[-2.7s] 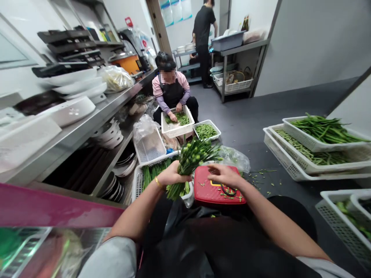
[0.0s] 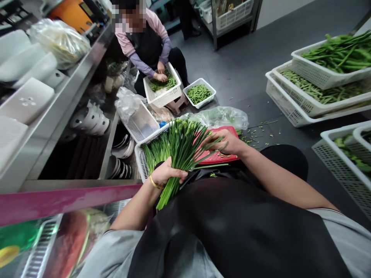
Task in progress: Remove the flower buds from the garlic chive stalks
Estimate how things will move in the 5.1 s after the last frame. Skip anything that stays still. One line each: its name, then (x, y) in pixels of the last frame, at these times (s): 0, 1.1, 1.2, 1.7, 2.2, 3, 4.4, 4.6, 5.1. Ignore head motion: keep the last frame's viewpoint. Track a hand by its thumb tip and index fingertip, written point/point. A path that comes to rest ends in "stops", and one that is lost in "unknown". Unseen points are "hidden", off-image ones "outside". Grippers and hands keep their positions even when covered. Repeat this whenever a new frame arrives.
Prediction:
left hand: (188, 176)/(184, 173) (190, 174)/(185, 172) (189, 175)/(186, 174) (191, 174)/(188, 172) (187, 170)/(191, 160) (187, 175)/(189, 169) (189, 162)/(187, 164) (189, 163)/(186, 166) (192, 165)/(189, 165)
right hand: (203, 149)/(202, 148) (208, 159)/(210, 162) (215, 148)/(217, 153) (209, 137)/(218, 141) (230, 119)/(229, 133) (214, 140)/(209, 136) (205, 138)/(205, 129) (207, 136)/(203, 125) (215, 118)/(215, 116)

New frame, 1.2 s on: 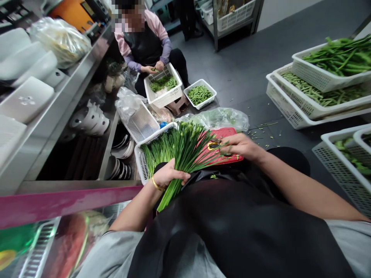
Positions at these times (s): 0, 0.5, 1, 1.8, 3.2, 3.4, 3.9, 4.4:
left hand: (191, 177)/(187, 175) (193, 175)/(189, 173) (189, 172)/(192, 162) (189, 177)/(190, 171) (191, 164)/(188, 165) (191, 164)/(187, 167) (193, 167)/(190, 166) (194, 169)/(190, 168)
right hand: (217, 150)/(219, 155) (212, 139)/(220, 142) (233, 121)/(231, 134) (217, 142)/(211, 137) (207, 139)/(207, 130) (209, 137)/(206, 126) (217, 119)/(218, 117) (207, 130)/(205, 132)

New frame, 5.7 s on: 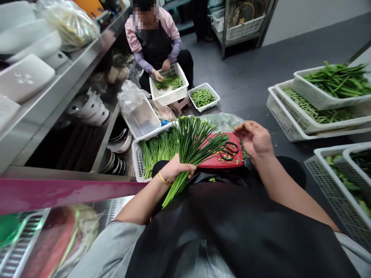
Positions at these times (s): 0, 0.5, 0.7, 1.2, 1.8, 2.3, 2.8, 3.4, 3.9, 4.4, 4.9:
right hand: (244, 125)/(239, 132) (218, 138)/(220, 140) (219, 138)/(225, 140) (216, 137)/(218, 133) (215, 135)/(218, 138) (221, 144)/(224, 144) (220, 128)/(220, 125) (235, 111)/(230, 119) (210, 139)/(212, 139) (214, 146)/(214, 144) (213, 144)/(214, 142)

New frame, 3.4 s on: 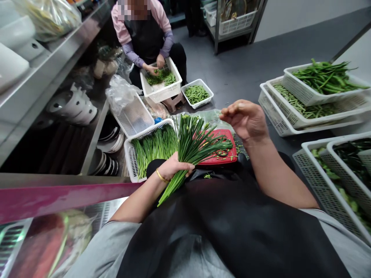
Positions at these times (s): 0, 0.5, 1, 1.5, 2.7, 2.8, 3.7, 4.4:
right hand: (229, 107)/(224, 116) (205, 136)/(206, 137) (209, 143)/(209, 141) (208, 141)/(208, 139) (214, 132)/(210, 137) (212, 133)/(208, 138) (216, 128)/(218, 132) (209, 137)/(209, 139)

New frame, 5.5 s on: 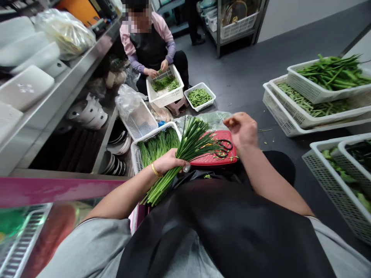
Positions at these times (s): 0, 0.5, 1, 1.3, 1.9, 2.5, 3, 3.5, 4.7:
bunch of garlic chives: (182, 157) (186, 159) (191, 167) (188, 166) (185, 167) (185, 166) (188, 165) stops
left hand: (191, 167)/(185, 166) (195, 169)/(191, 168) (200, 175)/(196, 173) (197, 175)/(194, 173) (196, 172)/(195, 167) (196, 171)/(194, 167) (196, 173)/(196, 168) (195, 174)/(193, 171) (195, 175)/(198, 170)
right hand: (232, 117)/(229, 125) (214, 137)/(213, 139) (210, 138)/(204, 140) (207, 140)/(208, 142) (203, 149)/(199, 147) (198, 150)/(197, 150) (203, 138)/(205, 138) (209, 147)/(215, 151) (202, 141)/(207, 143)

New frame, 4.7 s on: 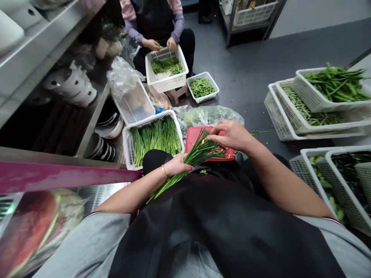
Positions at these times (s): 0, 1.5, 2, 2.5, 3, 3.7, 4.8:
bunch of garlic chives: (188, 161) (186, 158) (186, 156) (187, 157) (186, 158) (165, 115) (189, 128)
left hand: (195, 170)/(198, 164) (189, 170)/(186, 168) (191, 169)/(187, 168) (191, 170)/(189, 167) (192, 171)/(188, 169) (168, 112)/(169, 119) (198, 141)/(196, 140)
right hand: (208, 136)/(213, 138) (212, 137)/(210, 141) (211, 131)/(207, 136) (232, 116)/(227, 112) (206, 135)/(205, 135) (203, 129)/(198, 119) (222, 108)/(223, 109)

